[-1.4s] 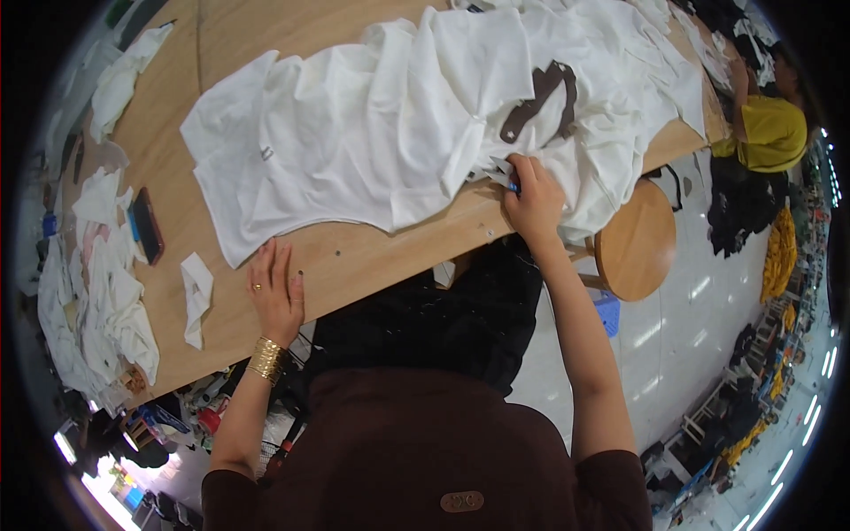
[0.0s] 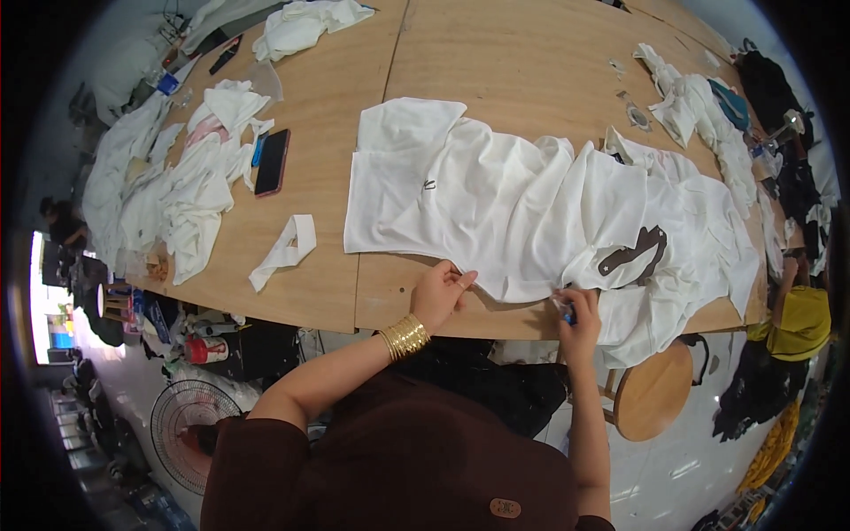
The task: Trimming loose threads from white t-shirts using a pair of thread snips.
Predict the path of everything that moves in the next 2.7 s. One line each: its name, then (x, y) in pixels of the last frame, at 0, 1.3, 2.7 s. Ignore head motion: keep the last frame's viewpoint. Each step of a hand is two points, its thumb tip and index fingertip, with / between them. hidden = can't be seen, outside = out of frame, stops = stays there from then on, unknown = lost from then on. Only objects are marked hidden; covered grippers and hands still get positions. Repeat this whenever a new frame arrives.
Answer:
white t-shirt with small black logo: (498, 206) (480, 202) (477, 191)
blue-handled thread snips: (566, 311) (565, 305) (546, 301)
left hand: (474, 274)/(465, 282) (446, 253)/(433, 252) (426, 249)/(410, 250)
right hand: (558, 316)/(558, 295) (573, 310)/(573, 287) (551, 312)/(556, 293)

